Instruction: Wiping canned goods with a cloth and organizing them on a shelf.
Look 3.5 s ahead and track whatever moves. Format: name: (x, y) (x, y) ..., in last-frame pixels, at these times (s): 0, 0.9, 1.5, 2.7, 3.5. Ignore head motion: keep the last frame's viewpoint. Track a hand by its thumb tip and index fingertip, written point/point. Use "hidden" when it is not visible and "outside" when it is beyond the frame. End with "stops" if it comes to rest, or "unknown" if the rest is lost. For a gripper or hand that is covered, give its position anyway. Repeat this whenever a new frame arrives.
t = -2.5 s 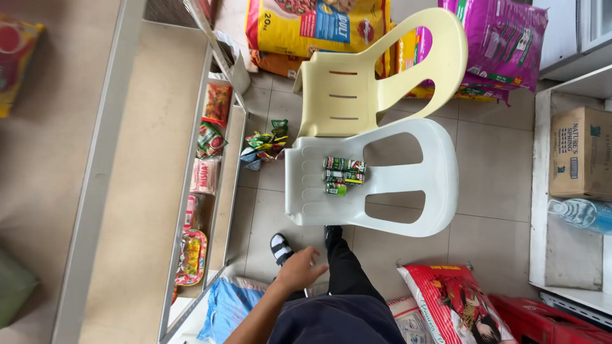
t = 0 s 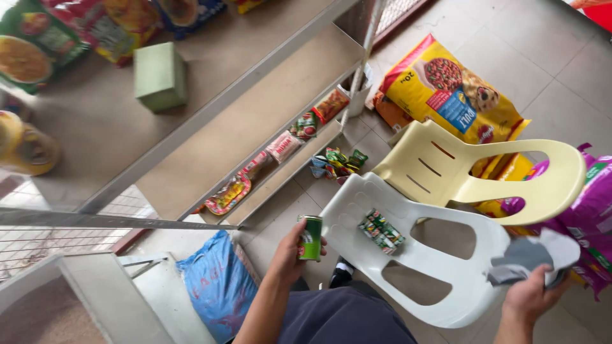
green sardine can: (310, 238) (296, 275) hidden (341, 202) (371, 182)
gray cloth: (532, 258) (314, 248) (311, 242) (360, 190) (378, 185)
left hand: (303, 220)/(320, 228) (310, 239)/(327, 243) (315, 225)/(324, 222) (334, 169)/(354, 173) (262, 271)/(255, 272)
right hand: (539, 259)/(557, 250) (297, 257)/(333, 227) (292, 252)/(339, 232) (344, 198)/(374, 163) (391, 181)/(368, 172)

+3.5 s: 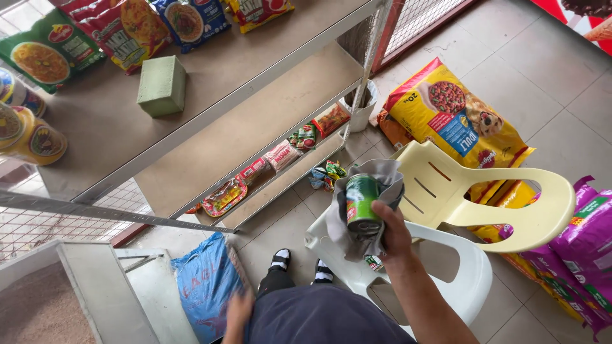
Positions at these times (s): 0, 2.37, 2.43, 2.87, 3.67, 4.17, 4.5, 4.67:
green sardine can: (362, 203) (340, 212) (340, 212) (316, 218) (266, 250) (296, 242) (316, 236) (319, 233)
gray cloth: (368, 205) (344, 214) (342, 214) (323, 219) (278, 233) (293, 229) (339, 216) (316, 229)
right hand: (381, 203)/(360, 193) (353, 198)/(338, 193) (352, 197)/(337, 193) (328, 206)/(323, 195) (254, 251)/(298, 210) (275, 245)/(316, 203) (315, 233)/(352, 197) (298, 258)/(338, 200)

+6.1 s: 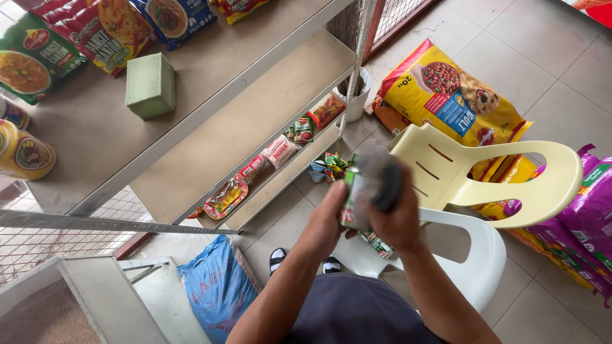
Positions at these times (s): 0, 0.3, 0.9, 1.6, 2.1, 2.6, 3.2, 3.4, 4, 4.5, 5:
green sardine can: (351, 198) (354, 199) (349, 206) (342, 216) (344, 228) (354, 217) (346, 224) (346, 228) (340, 232) (345, 230) (352, 229)
gray cloth: (377, 182) (384, 161) (355, 198) (361, 191) (361, 199) (381, 181) (362, 196) (365, 201) (355, 201) (338, 208) (344, 213)
left hand: (344, 185)/(365, 190) (338, 184)/(355, 185) (340, 190)/(359, 182) (340, 184)/(360, 180) (348, 198)/(361, 192) (340, 186)/(360, 181) (348, 186)/(366, 187) (343, 186)/(363, 184) (334, 190)/(355, 190) (326, 192)/(344, 186) (331, 191)/(348, 187)
right hand: (363, 197)/(383, 161) (370, 178)/(388, 152) (342, 220)/(375, 162) (348, 223)/(368, 160) (350, 218)/(368, 166) (361, 192)/(387, 156) (343, 225)/(372, 165) (350, 218)/(375, 166) (343, 223)/(365, 175) (329, 229)/(354, 178) (335, 229)/(362, 185)

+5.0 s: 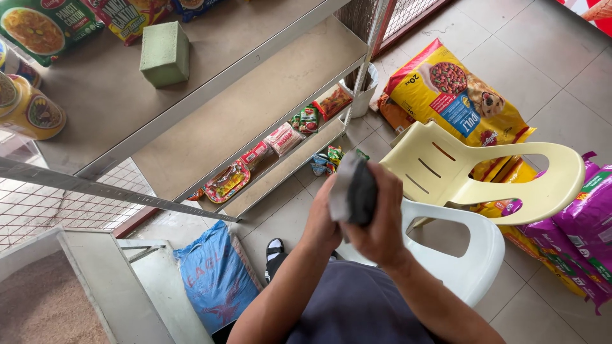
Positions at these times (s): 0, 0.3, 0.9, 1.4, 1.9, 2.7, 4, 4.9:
green sardine can: (355, 212) (359, 211) (356, 197) (337, 186) (367, 176) (361, 187) (374, 192) (375, 181)
gray cloth: (353, 191) (385, 165) (381, 177) (361, 172) (345, 200) (343, 205) (350, 189) (350, 202)
left hand: (337, 173)/(354, 171) (346, 178)/(367, 180) (358, 187)/(351, 160) (312, 157)/(347, 160) (324, 168)/(342, 162) (355, 189)/(361, 171) (370, 181)/(371, 160) (373, 212)/(368, 167)
right hand: (342, 208)/(373, 163) (376, 167)/(391, 143) (396, 183)/(374, 165) (332, 225)/(365, 164) (361, 208)/(388, 151) (359, 214)/(371, 154) (360, 221)/(383, 158) (360, 209)/(395, 152)

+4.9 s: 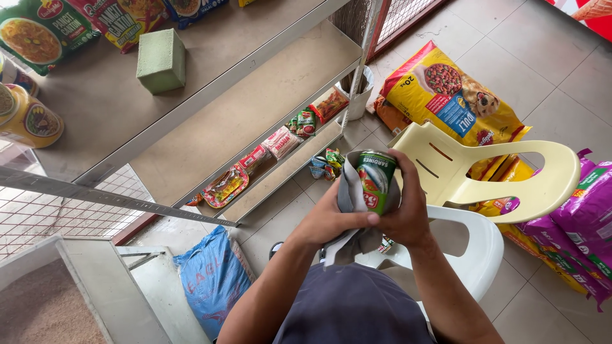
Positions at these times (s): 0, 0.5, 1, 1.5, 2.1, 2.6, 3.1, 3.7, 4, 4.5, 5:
green sardine can: (375, 183) (345, 217) (332, 180) (280, 219) (263, 208) (271, 184) (282, 193) (285, 202) (294, 187) (276, 199) (280, 194)
gray cloth: (350, 204) (332, 182) (305, 197) (276, 188) (257, 186) (257, 189) (265, 190) (274, 184) (280, 194) (270, 174) (266, 192)
left hand: (373, 213)/(368, 168) (357, 192)/(354, 164) (314, 201)/(311, 160) (290, 197)/(301, 170) (272, 188)/(287, 168) (271, 181)/(291, 169) (281, 197)/(293, 162) (293, 190)/(301, 161) (293, 201)/(299, 169) (284, 169)/(291, 156) (284, 194)/(298, 164)
right hand: (360, 210)/(395, 153) (337, 240)/(352, 182) (313, 204)/(347, 156) (273, 244)/(287, 184) (250, 234)/(277, 173) (248, 215)/(288, 156) (259, 219)/(290, 159) (270, 216)/(289, 164) (277, 210)/(299, 157) (261, 220)/(285, 165) (264, 226)/(287, 163)

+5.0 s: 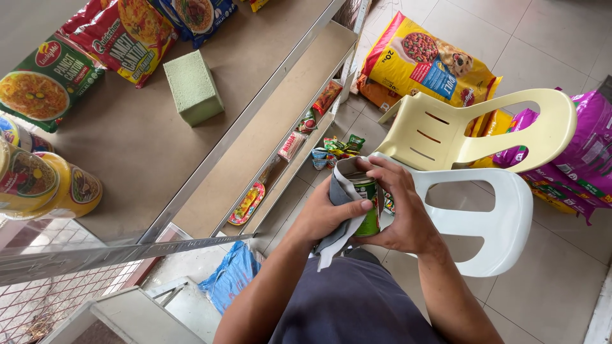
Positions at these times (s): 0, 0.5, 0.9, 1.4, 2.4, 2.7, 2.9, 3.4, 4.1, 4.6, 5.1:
green sardine can: (364, 205) (375, 181) (376, 190) (402, 178) (424, 163) (431, 176) (437, 176) (439, 178) (433, 159) stops
gray cloth: (341, 205) (354, 207) (351, 183) (370, 167) (401, 176) (396, 170) (398, 164) (400, 168) (421, 188) (420, 185) (418, 176)
left hand: (368, 204)/(364, 170) (377, 201)/(371, 168) (374, 180)/(357, 156) (394, 152)/(380, 142) (428, 164)/(397, 140) (424, 160)/(402, 142) (423, 151)/(400, 136) (425, 155)/(400, 141) (446, 171)/(419, 144) (455, 180)/(418, 143) (447, 167)/(416, 139)
right hand: (349, 240)/(369, 172) (363, 204)/(392, 154) (358, 218)/(378, 155) (391, 212)/(394, 140) (421, 192)/(425, 130) (428, 211)/(425, 138) (423, 208)/(429, 137) (429, 208)/(434, 139) (432, 190)/(438, 126) (436, 194)/(438, 127) (440, 189)/(439, 124)

